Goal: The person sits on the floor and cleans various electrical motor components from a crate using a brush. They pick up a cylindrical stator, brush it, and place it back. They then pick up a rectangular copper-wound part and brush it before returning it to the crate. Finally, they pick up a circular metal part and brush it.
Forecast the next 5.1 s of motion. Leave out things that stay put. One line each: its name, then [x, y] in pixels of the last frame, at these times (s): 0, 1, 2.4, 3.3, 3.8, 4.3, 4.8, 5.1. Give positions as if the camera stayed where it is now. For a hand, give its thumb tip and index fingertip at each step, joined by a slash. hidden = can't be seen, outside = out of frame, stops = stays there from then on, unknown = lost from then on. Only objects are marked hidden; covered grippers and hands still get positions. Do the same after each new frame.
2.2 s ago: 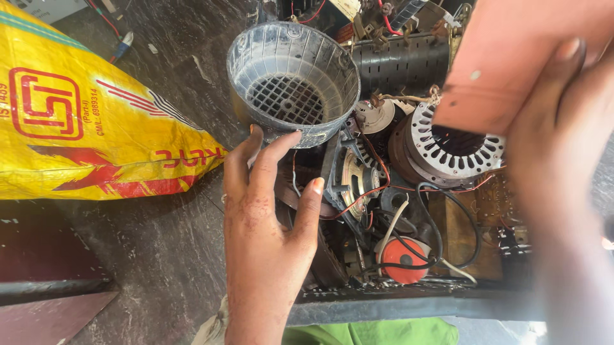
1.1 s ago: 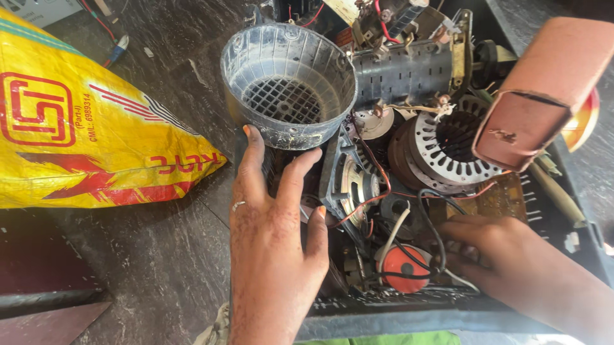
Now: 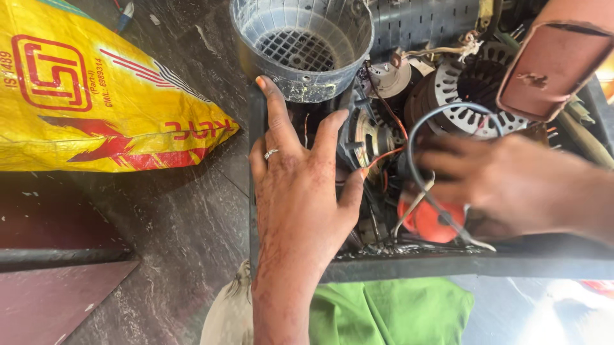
orange and white caster wheel: [432, 217] outside outside outside outside outside outside outside
looped black cable: [414, 144] [460, 105] stops
left hand: [357, 174]/[339, 106] [504, 220]/[472, 163] [468, 314]/[459, 269] [459, 298]/[439, 262] outside/[503, 328] outside outside outside
right hand: [477, 205]/[429, 186] outside/[593, 315] outside/[515, 336] outside outside outside outside outside

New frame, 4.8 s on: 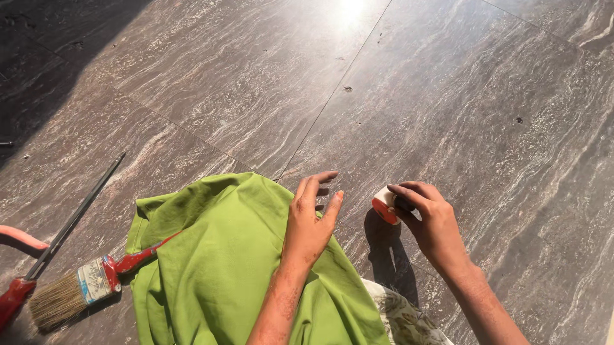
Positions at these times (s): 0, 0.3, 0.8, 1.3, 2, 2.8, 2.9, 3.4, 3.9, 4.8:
orange and white caster wheel: [389, 205] [349, 153] [241, 90] [363, 164] [346, 156] [160, 153] [144, 180] outside [111, 328] [118, 265]
left hand: [340, 195]/[333, 175] [335, 187]/[332, 175] [336, 193]/[334, 182] [333, 189]/[331, 175] [338, 194]/[335, 183] [311, 197]/[309, 186] [292, 204]/[290, 191] [161, 339]/[149, 330] outside outside
right hand: [395, 209]/[391, 184] [354, 151]/[346, 133] [229, 76]/[220, 67] [370, 162]/[360, 146] [354, 156]/[343, 139] [157, 150]/[133, 149] [141, 181]/[119, 185] outside [116, 327]/[93, 332] [119, 262]/[105, 268]

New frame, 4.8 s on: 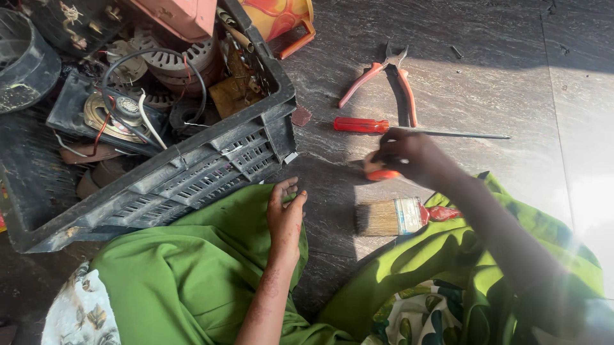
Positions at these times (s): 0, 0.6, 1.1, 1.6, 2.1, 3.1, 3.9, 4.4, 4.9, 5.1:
orange and white caster wheel: [380, 167] [476, 168] [539, 182] [322, 162] [377, 185] [390, 205] [416, 198] [414, 195] [430, 194] [397, 195]
left hand: [305, 191]/[298, 177] [307, 195]/[302, 180] [308, 196]/[303, 181] [319, 192]/[303, 170] [360, 219]/[359, 180] [378, 235]/[357, 184] [378, 249]/[361, 222] [360, 229]/[345, 170] [370, 223]/[367, 186] [349, 208]/[337, 162]
right hand: [383, 166]/[374, 159] [468, 164]/[455, 155] [523, 174]/[513, 172] [337, 174]/[338, 167] [407, 191]/[412, 167] [416, 201]/[419, 175] [440, 193]/[442, 169] [441, 193]/[443, 169] [458, 191]/[465, 167] [428, 194]/[433, 171]

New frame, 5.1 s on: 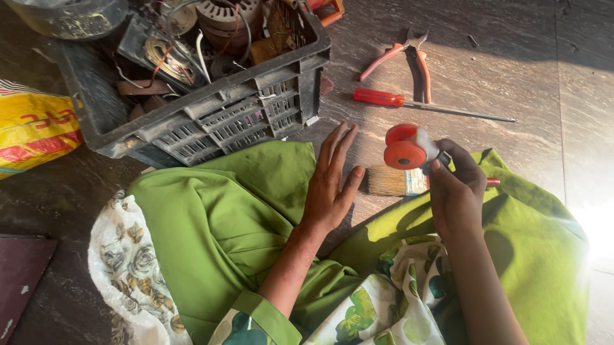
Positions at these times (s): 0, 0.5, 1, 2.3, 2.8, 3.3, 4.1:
orange and white caster wheel: [409, 148] [378, 129] hidden [165, 37] stops
silver-faced slotted stator ring: [228, 8] [228, 8] [228, 8] [228, 8] outside outside [236, 16]
thick rusty slotted stator: [230, 32] [230, 32] [230, 32] [230, 32] [235, 25] [242, 30] [257, 49]
looped black cable: [193, 2] [193, 2] [193, 2] [193, 2] [193, 2] [216, 41] [211, 31]
left hand: [362, 166]/[355, 127] [348, 140]/[340, 121] [390, 145]/[381, 134] [217, 71]/[193, 53] [201, 71]/[163, 45] [174, 67]/[133, 42] [149, 66]/[112, 46]
right hand: [434, 166]/[440, 146] [430, 155]/[432, 132] [317, 32]/outside [250, 52]/[253, 7] [249, 57]/[268, 24] [260, 55]/[270, 21] [263, 38]/[272, 24]

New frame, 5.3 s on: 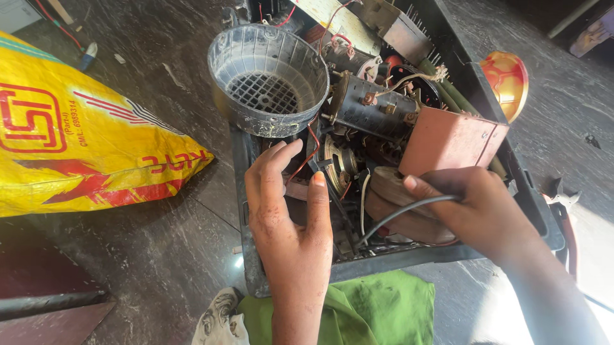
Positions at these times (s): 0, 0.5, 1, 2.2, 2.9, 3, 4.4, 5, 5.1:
silver-faced slotted stator ring: [417, 187] [464, 166] outside [548, 297] [510, 294] [513, 295] [475, 319] [477, 331] [479, 333]
thick rusty slotted stator: [408, 211] [421, 196] [601, 300] [494, 302] [494, 302] [494, 302] hidden hidden hidden
looped black cable: [408, 207] [423, 273] [396, 298] stops
left hand: [317, 175]/[297, 143] [338, 176]/[318, 140] [319, 163]/[305, 138] [248, 160]/[246, 141] [461, 303]/[479, 277] [452, 310]/[468, 283] [431, 320]/[440, 311] [428, 329]/[435, 325] [429, 334]/[436, 328]
right hand: [409, 185]/[417, 193] [497, 208]/[468, 153] [593, 214]/[563, 191] [512, 303]/[517, 285] [469, 318]/[470, 289] [466, 319]/[472, 289] outside outside outside

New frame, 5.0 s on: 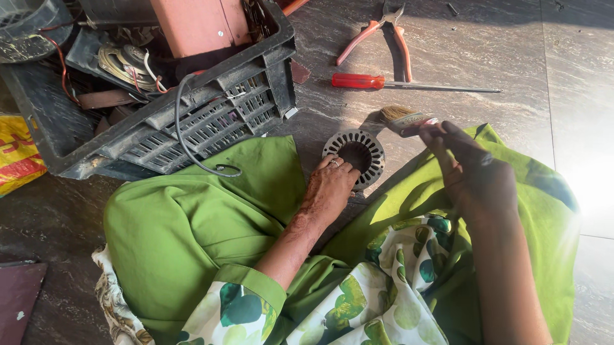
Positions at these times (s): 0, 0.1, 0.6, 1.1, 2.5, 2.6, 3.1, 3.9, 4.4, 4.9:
silver-faced slotted stator ring: [353, 158] [353, 158] [354, 157] [359, 163] [359, 163] [359, 163] [359, 163] [359, 163] [359, 163] [373, 168]
red-handled paintbrush: [422, 126] [425, 121] [444, 119] [398, 169] [384, 150] [385, 152] [428, 155] [391, 171] [433, 164] [503, 157]
left hand: [349, 185]/[352, 179] [350, 188]/[353, 181] [355, 175]/[349, 150] [339, 154]/[329, 135] [321, 137]/[320, 130] [322, 136]/[320, 130] [329, 146]/[330, 144] [322, 135]/[322, 136] [335, 143]/[332, 141] [374, 206]/[380, 170]
right hand: [458, 150]/[446, 126] [458, 141]/[461, 122] [482, 132]/[490, 133] [428, 160]/[432, 167] [408, 129]/[412, 148] [405, 132]/[410, 151] [443, 147]/[445, 163] [413, 140]/[413, 152] [514, 144]/[493, 154] outside/[581, 144]

